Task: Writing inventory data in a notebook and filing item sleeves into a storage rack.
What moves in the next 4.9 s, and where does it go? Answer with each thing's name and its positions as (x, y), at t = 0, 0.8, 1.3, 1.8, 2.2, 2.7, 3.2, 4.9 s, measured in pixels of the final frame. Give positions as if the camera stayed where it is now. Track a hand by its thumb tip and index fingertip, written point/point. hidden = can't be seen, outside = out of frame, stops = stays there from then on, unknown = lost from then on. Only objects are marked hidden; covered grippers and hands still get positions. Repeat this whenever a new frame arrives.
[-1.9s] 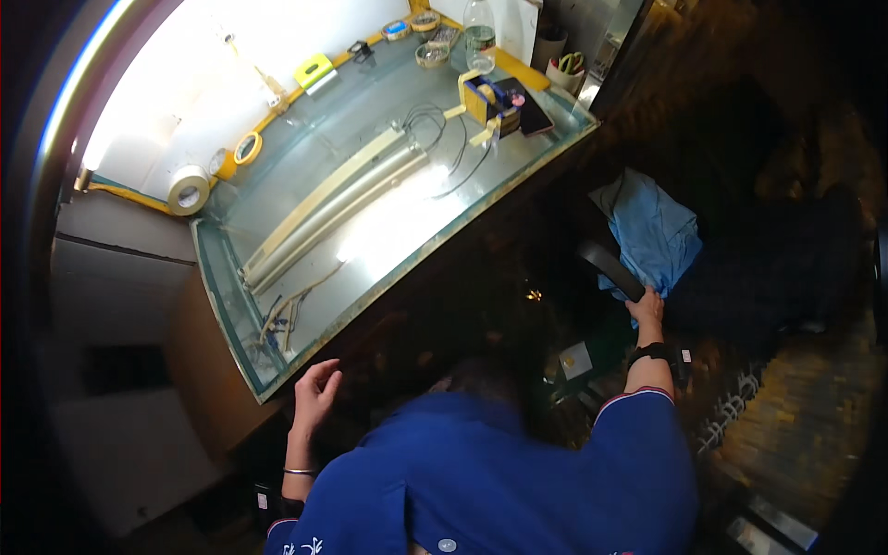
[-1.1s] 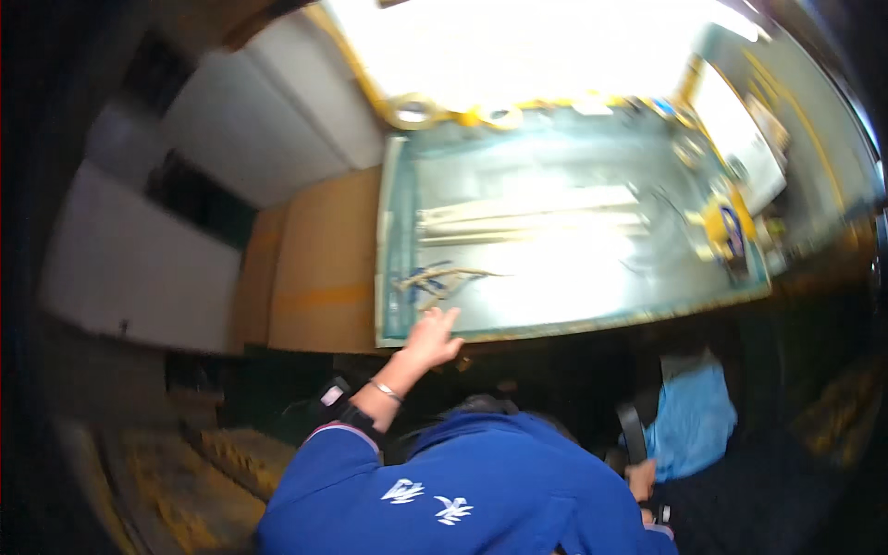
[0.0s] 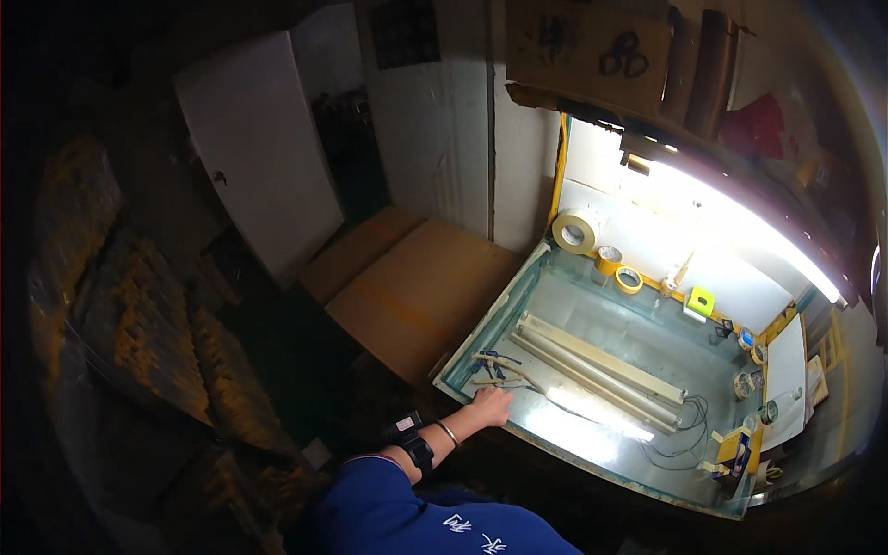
left hand: (507, 417)/(505, 400) (506, 415)/(505, 404) (505, 415)/(504, 404) (506, 416)/(507, 404) (500, 414)/(499, 396) (459, 370)/(475, 332) (459, 379)/(476, 329) (463, 347)/(448, 348)
right hand: (582, 542)/(605, 538) (584, 533)/(608, 528) (585, 530)/(610, 525) (589, 531)/(615, 525) outside outside outside unknown

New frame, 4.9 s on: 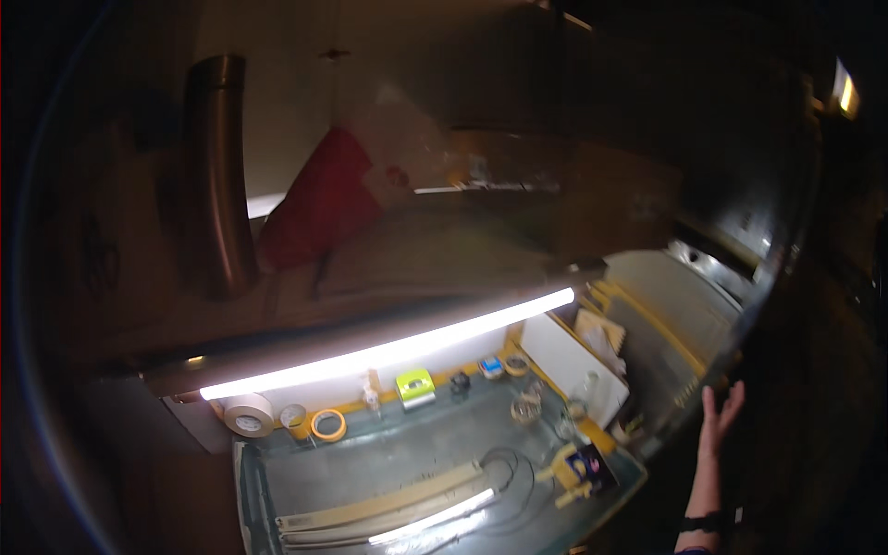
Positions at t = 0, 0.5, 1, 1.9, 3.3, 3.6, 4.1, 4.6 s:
left hand: outside outside outside (506, 552)/(485, 534) (822, 434)/(829, 432) unknown
right hand: (708, 396)/(736, 384) (704, 360)/(732, 350) (704, 366)/(735, 353) (687, 388)/(695, 371) (812, 457)/(813, 456) (799, 502)/(802, 503) (825, 484)/(828, 482) unknown

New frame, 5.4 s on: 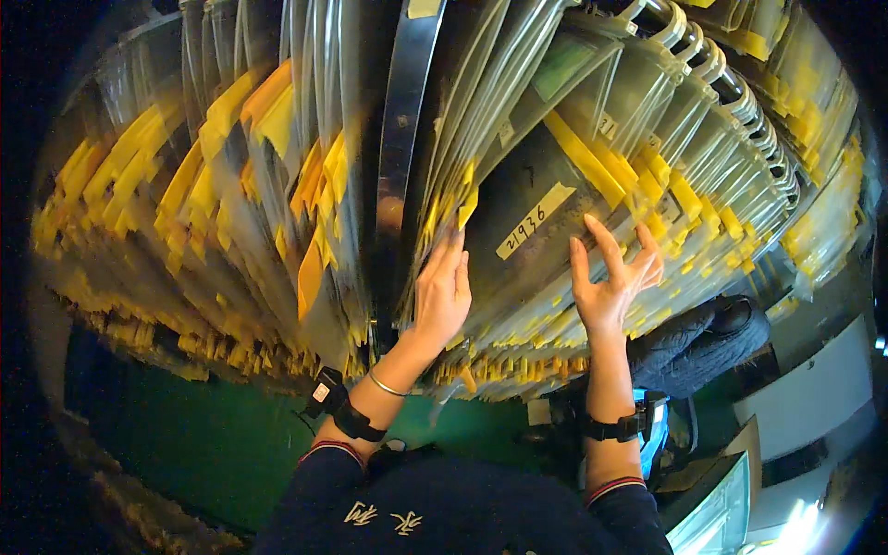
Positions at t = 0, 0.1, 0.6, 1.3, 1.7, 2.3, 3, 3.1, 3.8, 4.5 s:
clear hanging sleeve with yellow-taped films: (469, 187) (474, 188) (517, 195) (506, 155) (509, 160) (552, 172) (503, 149) (506, 149) (508, 152) (512, 154)
left hand: (463, 255)/(460, 222) (462, 264)/(469, 231) (530, 314)/(528, 274) (460, 244)/(456, 222) (466, 258)/(489, 229) (581, 273)/(576, 218) (482, 237)/(498, 193) (483, 237)/(498, 193) (516, 254)/(499, 225) (495, 240)/(493, 215)
right hand: (578, 245)/(592, 223) (577, 245)/(590, 224) (575, 250)/(596, 221) (573, 251)/(581, 224) (557, 261)/(545, 246) (553, 252)/(555, 247) (569, 245)/(572, 242) (570, 246)/(574, 242) (564, 249)/(585, 221) (561, 255)/(542, 230)

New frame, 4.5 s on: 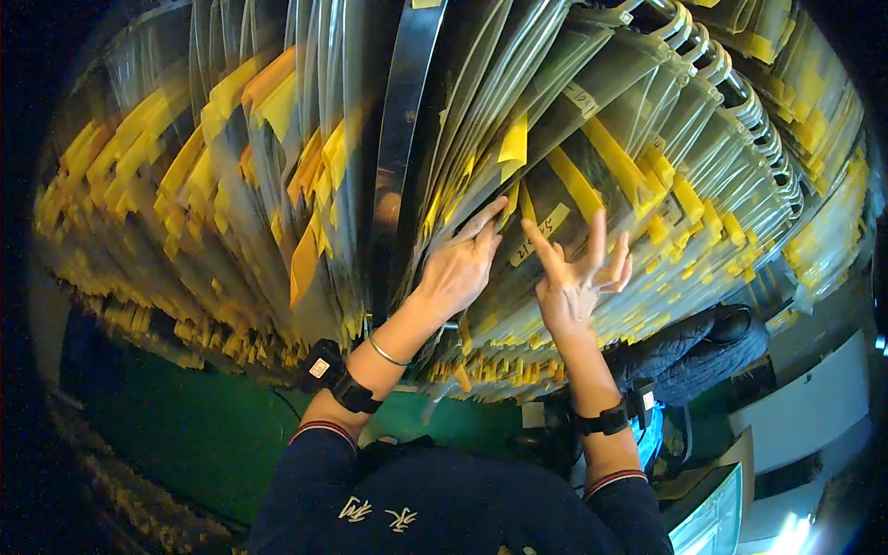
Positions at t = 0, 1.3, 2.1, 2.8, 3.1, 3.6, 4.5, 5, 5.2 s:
left hand: (493, 236)/(492, 211) (483, 239)/(511, 216) (506, 250)/(493, 234) (497, 250)/(514, 225) (504, 244)/(499, 236) (503, 269)/(501, 258) (496, 261)/(483, 261) (483, 250)/(470, 267) (490, 250)/(475, 270)
right hand: (560, 253)/(541, 227) (560, 253)/(548, 248) (563, 258)/(547, 246) (557, 257)/(565, 222) (551, 256)/(573, 219) (535, 263)/(583, 226) (563, 256)/(592, 221) (569, 261)/(556, 239) (538, 275)/(519, 263)

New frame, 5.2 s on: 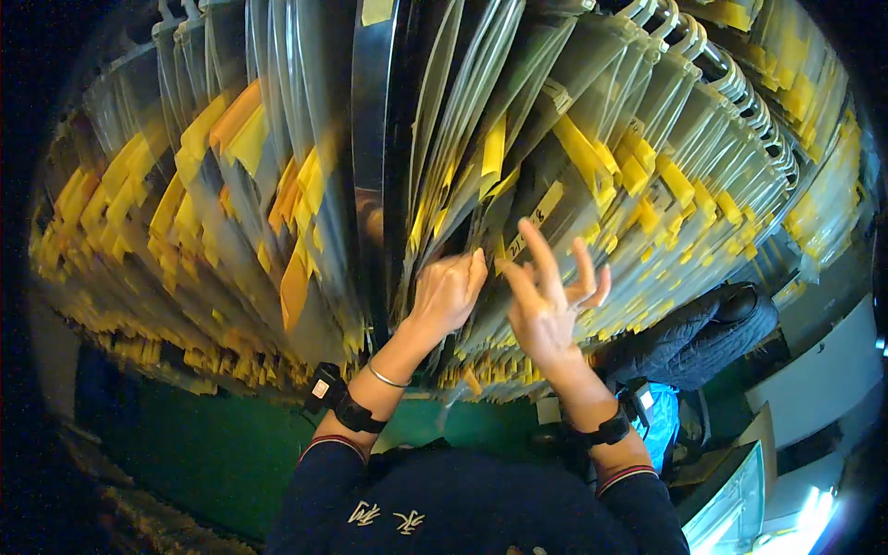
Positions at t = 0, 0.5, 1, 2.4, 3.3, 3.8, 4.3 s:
yellow-edged film sheets: (496, 260) (497, 254) (492, 269) (501, 239) (527, 297) (554, 336) (555, 437)
clear hanging sleeve with yellow-taped films: (493, 157) (488, 152) (488, 150) (495, 158) (524, 177) stops
left hand: (480, 255)/(468, 276) (465, 247)/(458, 270) (453, 240)/(449, 260) (486, 278)/(479, 273) (523, 432)/(531, 370) (452, 365)/(462, 380) (482, 401)/(498, 412)
right hand: (530, 275)/(509, 266) (505, 265)/(515, 245) (508, 264)/(525, 262) (517, 282)/(514, 264) (488, 385)/(511, 345) (522, 400)/(526, 403) outside

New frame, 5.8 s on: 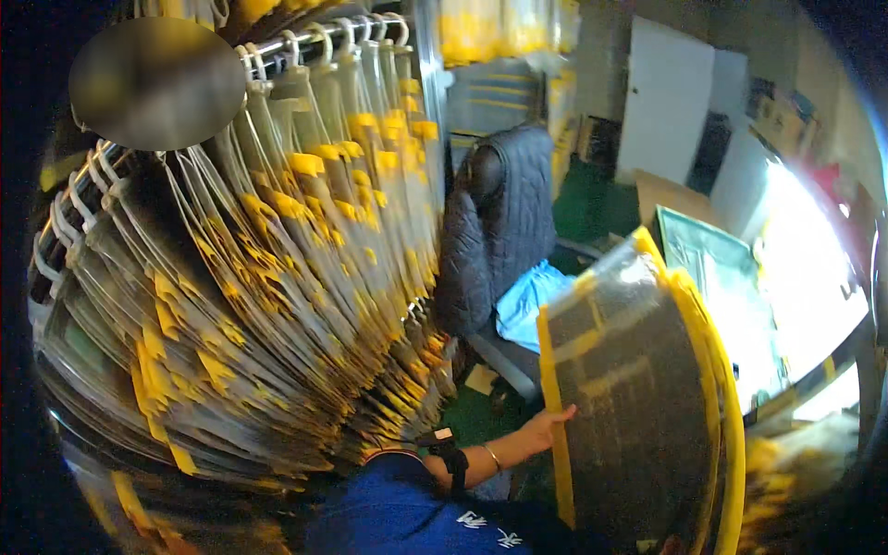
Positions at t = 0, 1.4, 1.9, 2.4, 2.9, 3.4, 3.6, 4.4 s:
yellow-edged film sheets: (638, 416) (664, 300) (693, 273) stops
clear hanging sleeve with yellow-taped films: (152, 402) (152, 402) (152, 402) (152, 402) (152, 402) (152, 402) (152, 402) (163, 370)
left hand: (571, 406)/(572, 412) (614, 282)/(619, 284) (642, 337)/(642, 341) (591, 354)/(593, 362) (503, 411)/(505, 410) (335, 469)/(334, 461) (289, 483)/(278, 469) (288, 442)/(246, 410)
right hand: (668, 539)/(677, 539) (707, 301)/(715, 295) (688, 331)/(709, 328) (589, 352)/(591, 341) (476, 403)/(469, 391) (318, 473)/(304, 463) (249, 460)/(226, 435) (233, 396)/(225, 381)

